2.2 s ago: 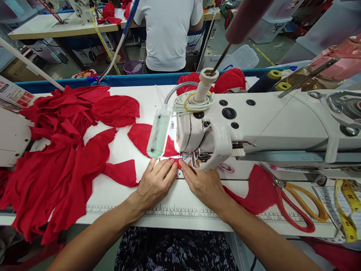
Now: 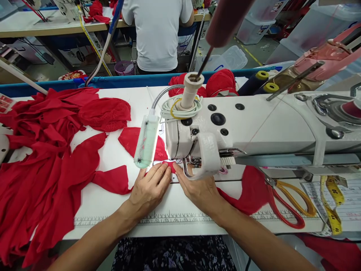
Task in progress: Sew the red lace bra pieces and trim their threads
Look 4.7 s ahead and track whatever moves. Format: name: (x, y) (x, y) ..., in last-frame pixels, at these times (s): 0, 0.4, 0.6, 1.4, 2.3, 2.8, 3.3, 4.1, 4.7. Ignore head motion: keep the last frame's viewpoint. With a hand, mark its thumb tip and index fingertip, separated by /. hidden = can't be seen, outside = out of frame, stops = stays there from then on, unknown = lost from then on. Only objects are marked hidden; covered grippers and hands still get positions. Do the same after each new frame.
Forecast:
red lace bra cup piece: (137, 142) (137, 142) (137, 142) (137, 142) (147, 151) (148, 151) (147, 155) (146, 162) (147, 161)
left hand: (168, 177)/(172, 169) (166, 178)/(172, 170) (166, 178)/(172, 170) (166, 177)/(172, 170) (157, 150)/(158, 151) (150, 141)/(147, 139) unknown
right hand: (183, 173)/(175, 163) (182, 176)/(171, 165) (183, 176)/(171, 165) (185, 175)/(173, 164) (184, 172)/(174, 164) (184, 172)/(174, 164) (185, 172)/(175, 166) (184, 173)/(177, 169) (183, 172)/(177, 170)

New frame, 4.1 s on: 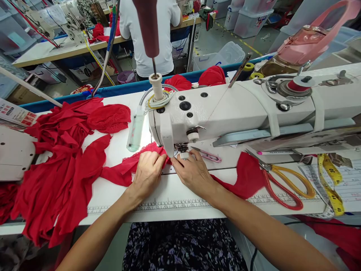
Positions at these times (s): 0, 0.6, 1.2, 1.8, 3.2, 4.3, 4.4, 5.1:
red fabric bra band with flared ends: (168, 160) (169, 163) (169, 166) (169, 167) (170, 167) (172, 162) stops
left hand: (157, 162)/(167, 158) (157, 165)/(169, 159) (160, 166)/(169, 161) (159, 166)/(169, 159) (158, 167)/(169, 160) (164, 167)/(171, 157) (163, 167)/(171, 158) (158, 163)/(168, 157)

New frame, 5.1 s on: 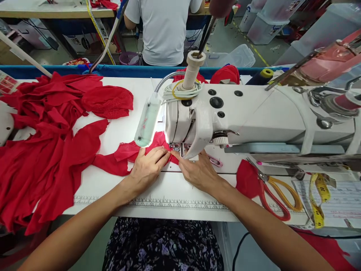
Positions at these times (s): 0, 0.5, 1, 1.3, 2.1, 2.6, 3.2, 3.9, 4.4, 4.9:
red fabric bra band with flared ends: (173, 158) (171, 156) (174, 155) (176, 156) (174, 158) (174, 161) (173, 164) (173, 168) stops
red lace bra cup piece: (147, 148) (146, 145) (148, 144) (148, 143) (146, 138) (149, 140) (155, 141) stops
left hand: (159, 158)/(170, 153) (158, 156)/(169, 150) (155, 156)/(170, 149) (154, 156)/(169, 148) (151, 149)/(165, 150) (158, 152)/(168, 151) (163, 155)/(168, 154) (163, 158)/(171, 155) (163, 157)/(172, 154) (162, 154)/(168, 153)
right hand: (183, 159)/(171, 153) (184, 161)/(173, 151) (198, 165)/(187, 160) (212, 174)/(202, 163) (204, 229)/(202, 202) (191, 167)/(171, 160) (185, 170)/(170, 162) (187, 172)/(171, 164) stops

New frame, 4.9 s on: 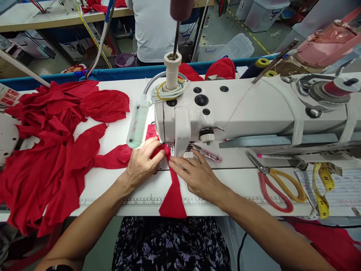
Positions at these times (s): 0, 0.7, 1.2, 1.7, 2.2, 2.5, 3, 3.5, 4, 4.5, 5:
left hand: (159, 154)/(166, 152) (160, 163)/(164, 163) (156, 162)/(169, 159) (155, 161)/(169, 155) (156, 158)/(166, 155) (156, 158)/(165, 155) (154, 158)/(167, 154) (158, 159)/(168, 157) (156, 157)/(170, 152) (160, 155)/(168, 153) (159, 159)/(168, 157)
right hand: (187, 170)/(170, 162) (184, 172)/(169, 168) (185, 171)/(169, 168) (186, 169)/(170, 163) (198, 185)/(186, 191) (200, 178)/(179, 179) (208, 184)/(192, 190) (185, 173)/(169, 173) (186, 170)/(169, 168) (187, 170)/(169, 166) (187, 171)/(170, 169)

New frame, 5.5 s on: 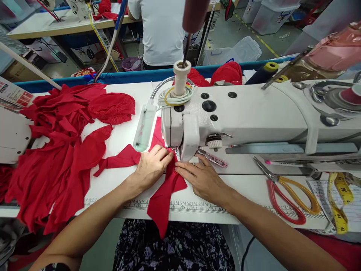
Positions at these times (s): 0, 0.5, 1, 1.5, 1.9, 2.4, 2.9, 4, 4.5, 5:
red fabric bra band with flared ends: (171, 170) (173, 170) (170, 174) (163, 173) (163, 176) (171, 178) (168, 174) (135, 162) (132, 159) (131, 158)
red lace bra cup piece: (157, 141) (158, 142) (158, 144) (156, 140) (155, 141) (156, 150) (156, 149) (156, 145) (154, 142) (155, 138)
left hand: (164, 156)/(172, 153) (160, 158)/(171, 157) (164, 159)/(171, 158) (163, 157)/(171, 156) (161, 160)/(171, 160) (170, 167)/(175, 161) (168, 166)/(175, 162) (167, 162)/(175, 159) (166, 160)/(173, 159) (168, 158)/(170, 157)
right hand: (194, 173)/(178, 172) (193, 176)/(180, 180) (192, 177)/(173, 175) (191, 178)/(172, 173) (194, 179)/(177, 181) (192, 178)/(176, 179) (191, 178)/(172, 176) (188, 176)/(173, 171) (188, 173)/(173, 167) (185, 168)/(175, 159)

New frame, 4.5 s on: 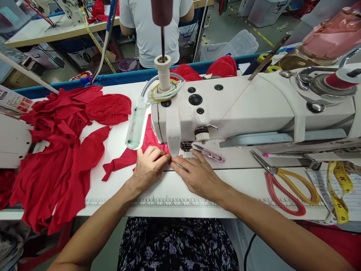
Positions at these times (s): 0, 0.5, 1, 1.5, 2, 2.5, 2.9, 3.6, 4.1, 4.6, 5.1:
red fabric bra band with flared ends: (130, 158) (128, 158) (128, 158) (128, 159) (127, 157) (126, 154) (125, 154) (99, 217) (110, 236) (122, 228) (114, 218)
red lace bra cup piece: (150, 141) (151, 137) (152, 138) (152, 141) (153, 137) (151, 128) (142, 126) (110, 199) (142, 195) (158, 184) (151, 185)
left hand: (163, 158)/(170, 156) (165, 155)/(167, 154) (167, 157)/(170, 156) (165, 163)/(173, 158) (157, 161)/(169, 156) (157, 151)/(168, 147) (156, 145)/(160, 146) (92, 201)/(88, 180) (131, 146)/(141, 144) (161, 159)/(154, 144) (164, 161)/(162, 143)
right hand: (185, 170)/(171, 164) (183, 165)/(172, 157) (179, 167)/(171, 160) (182, 161)/(170, 158) (181, 161)/(171, 154) (193, 150)/(186, 154) (183, 153)/(183, 158) (100, 189)/(101, 184) (146, 190)/(151, 175) (162, 168)/(167, 166) (170, 173)/(174, 172)

